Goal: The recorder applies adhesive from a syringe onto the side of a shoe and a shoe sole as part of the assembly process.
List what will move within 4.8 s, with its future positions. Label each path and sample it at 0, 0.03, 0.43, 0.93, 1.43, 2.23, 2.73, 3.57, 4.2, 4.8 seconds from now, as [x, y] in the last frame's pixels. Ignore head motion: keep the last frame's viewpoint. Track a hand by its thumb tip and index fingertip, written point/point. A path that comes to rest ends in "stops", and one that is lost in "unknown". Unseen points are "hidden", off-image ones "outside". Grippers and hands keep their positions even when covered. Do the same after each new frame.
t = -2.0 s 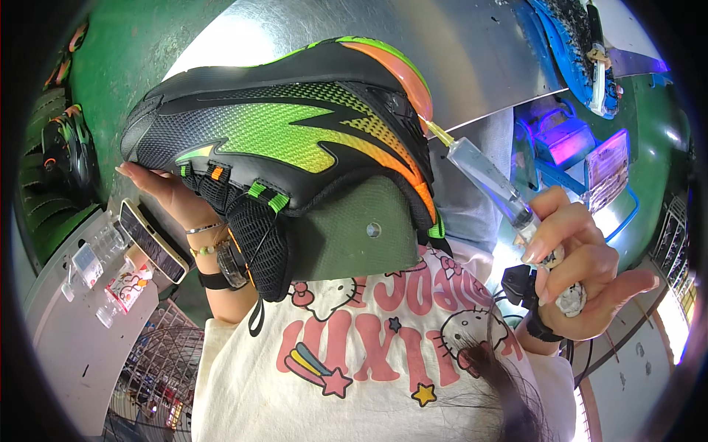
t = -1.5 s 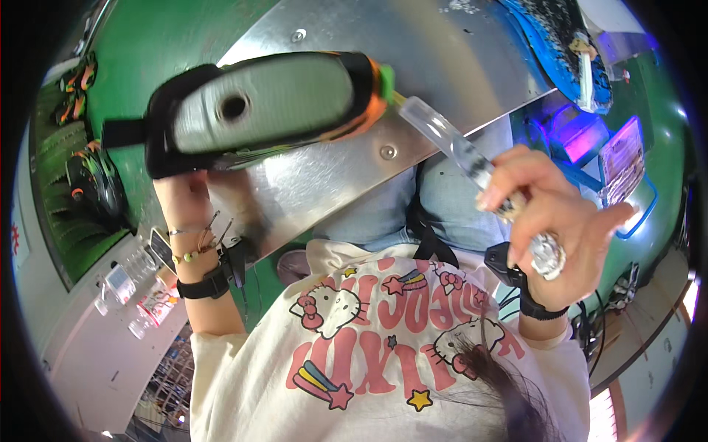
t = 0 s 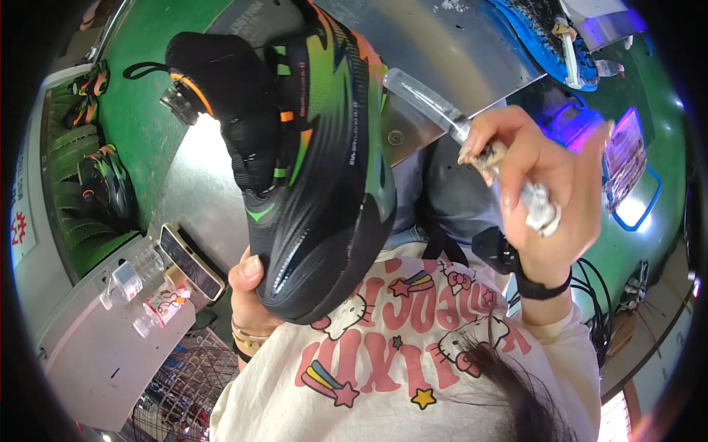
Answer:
black and green sneaker: [310, 166] [308, 167] [278, 157] [309, 174] [335, 175] [117, 109] [119, 157] [118, 165] [117, 172] [117, 172]
black and green sneaker: hidden hidden hidden hidden hidden hidden hidden hidden [279, 83] [293, 174]
syringe with clear adhesive: [459, 127] [459, 125] [463, 46] [446, 128] [474, 229] [577, 167] [579, 77] outside [602, 65] [577, 126]
left hand: [238, 260]/[299, 217] [229, 259]/[298, 217] [194, 253]/[270, 211] [285, 267]/[333, 213] [353, 275]/[368, 214] [147, 118]/[184, 83] [131, 169]/[143, 165] unknown
right hand: [610, 139]/[512, 201] [610, 132]/[515, 195] outside/[546, 79] [630, 94]/[513, 203] [654, 266]/[521, 324] [666, 292]/[562, 251] [641, 128]/[572, 137] unknown

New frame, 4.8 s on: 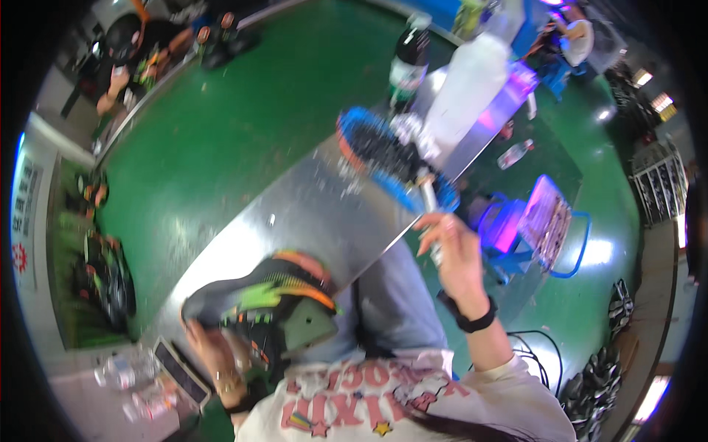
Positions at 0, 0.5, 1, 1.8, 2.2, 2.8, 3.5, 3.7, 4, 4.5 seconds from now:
black and green sneaker: [265, 309] [269, 311] [270, 310] [265, 290] [250, 275] [282, 292] [275, 292] [268, 290] [264, 288] [277, 291]
syringe with clear adhesive: [431, 238] [351, 289] [336, 282] [340, 263] [338, 251] [337, 258] [331, 261] [331, 250] [343, 212] [328, 249]
left hand: [192, 323]/[192, 315] [182, 326]/[190, 310] [181, 328]/[191, 307] [175, 286]/[194, 281] [200, 321]/[205, 316] [280, 354]/[294, 327] [255, 349]/[280, 333] [247, 347]/[271, 329] [241, 345]/[262, 324] [276, 358]/[292, 330]
right hand: [450, 219]/[428, 248] [472, 278]/[416, 328] [443, 255]/[403, 314] [430, 234]/[403, 296] [421, 228]/[390, 284] [423, 225]/[388, 283] [422, 231]/[385, 290] [406, 209]/[386, 270] [395, 153]/[393, 208] [403, 196]/[386, 264]

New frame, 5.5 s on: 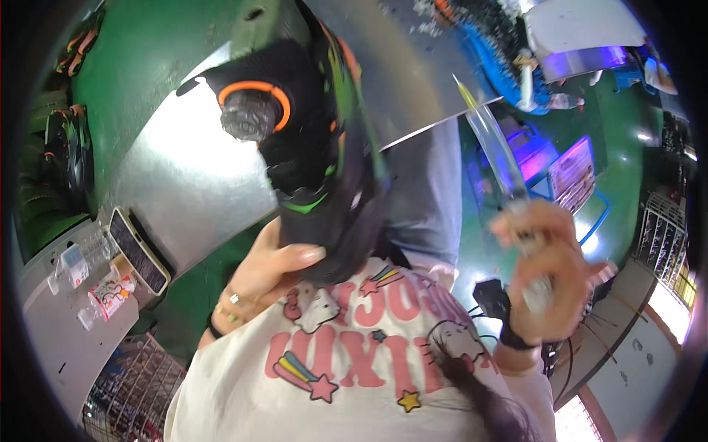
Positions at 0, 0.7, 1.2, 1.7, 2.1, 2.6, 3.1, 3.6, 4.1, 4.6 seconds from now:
black and green sneaker: [310, 144] [257, 167] [286, 85] [393, 44] [406, 36] [375, 10] [353, 19] [308, 73] [295, 97] [289, 104]
syringe with clear adhesive: [503, 177] [438, 73] stops
syringe with black adhesive: [524, 61] [524, 61] [545, 109] [619, 132] [571, 108] [524, 95] [456, 111] [431, 146] [438, 160] [443, 177]
left hand: [315, 251]/[330, 210] [131, 171]/[116, 148] [248, 22]/outside [443, 8]/outside [456, 10]/outside outside outside outside outside outside
right hand: [601, 266]/[507, 270] [501, 93]/[514, 62] [568, 116]/[542, 121] unknown

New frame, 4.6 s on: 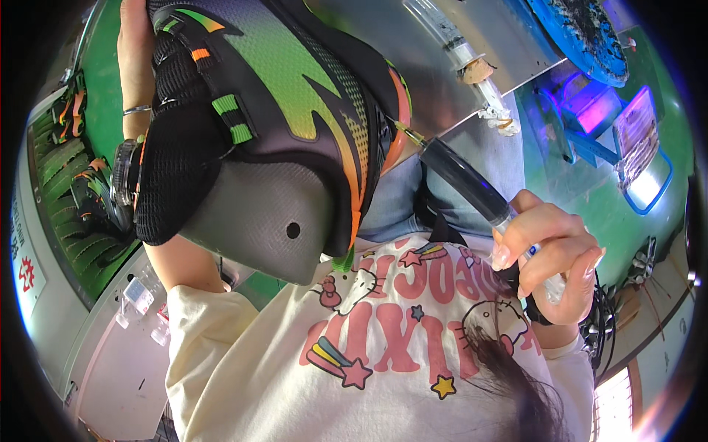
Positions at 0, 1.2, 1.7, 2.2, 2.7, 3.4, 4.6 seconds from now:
black and green sneaker: [277, 116] [321, 134] [344, 135] [337, 142] [354, 125] [336, 67] [106, 169]
syringe with black adhesive: [478, 197] [638, 124] [571, 226] [569, 229] [595, 254] [625, 220] hidden
left hand: outside [399, 262]/[398, 178] [460, 242]/[459, 173] [460, 246]/[463, 171] [486, 190]/[489, 175] [523, 66]/[543, 58] [108, 150]/[125, 146]

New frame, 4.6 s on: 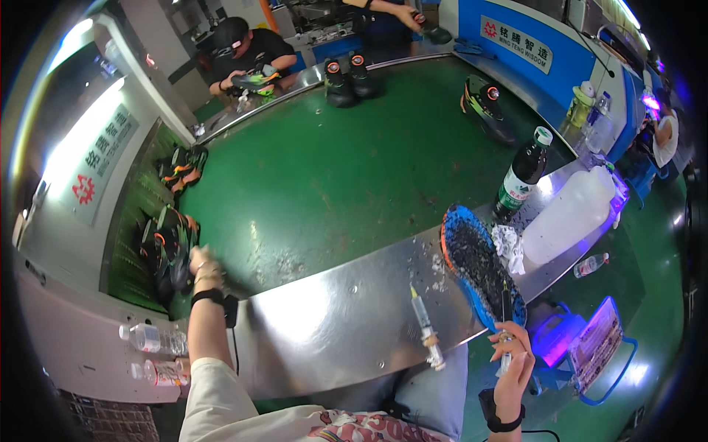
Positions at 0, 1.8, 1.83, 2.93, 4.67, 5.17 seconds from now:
black and green sneaker: [487, 108] [293, 404] [289, 409] [369, 340] [333, 333] [337, 329]
syringe with black adhesive: [507, 320] [496, 331] [497, 328] [463, 344] [408, 377] [412, 386]
left hand: [188, 244]/[197, 254] [235, 373]/[230, 349] [236, 361]/[232, 335] [393, 319]/[404, 258] [319, 210]/[333, 211] [316, 209]/[331, 213]
right hand: [526, 349]/[494, 358] [522, 333]/[487, 342] [523, 331]/[487, 343] [546, 386]/[476, 427] [459, 389]/[427, 422] [461, 397]/[431, 429]

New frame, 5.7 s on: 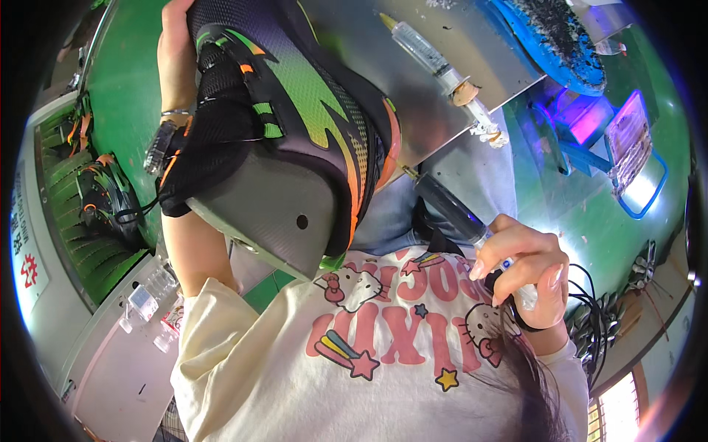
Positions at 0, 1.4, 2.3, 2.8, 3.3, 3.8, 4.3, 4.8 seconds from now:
black and green sneaker: [285, 127] [364, 146] [371, 150] [389, 120] [358, 37] [316, 141] [285, 172] [298, 193]
syringe with black adhesive: [462, 219] [526, 251] [555, 287] [592, 269] [610, 235] [627, 65] [586, 28] [586, 28]
left hand: outside [461, 249]/[466, 185] [468, 229]/[476, 189] [495, 147]/[507, 138] [514, 57]/[519, 53] [379, 242]/[385, 186] [179, 222]/[196, 199] [177, 227]/[177, 203]
right hand: [568, 262]/[503, 298] [655, 323]/[552, 326] [648, 336]/[562, 367] [643, 368]/[561, 353] [618, 353]/[544, 310] [606, 95]/[601, 75] [563, 95]/[561, 61] [498, 164]/[486, 115]

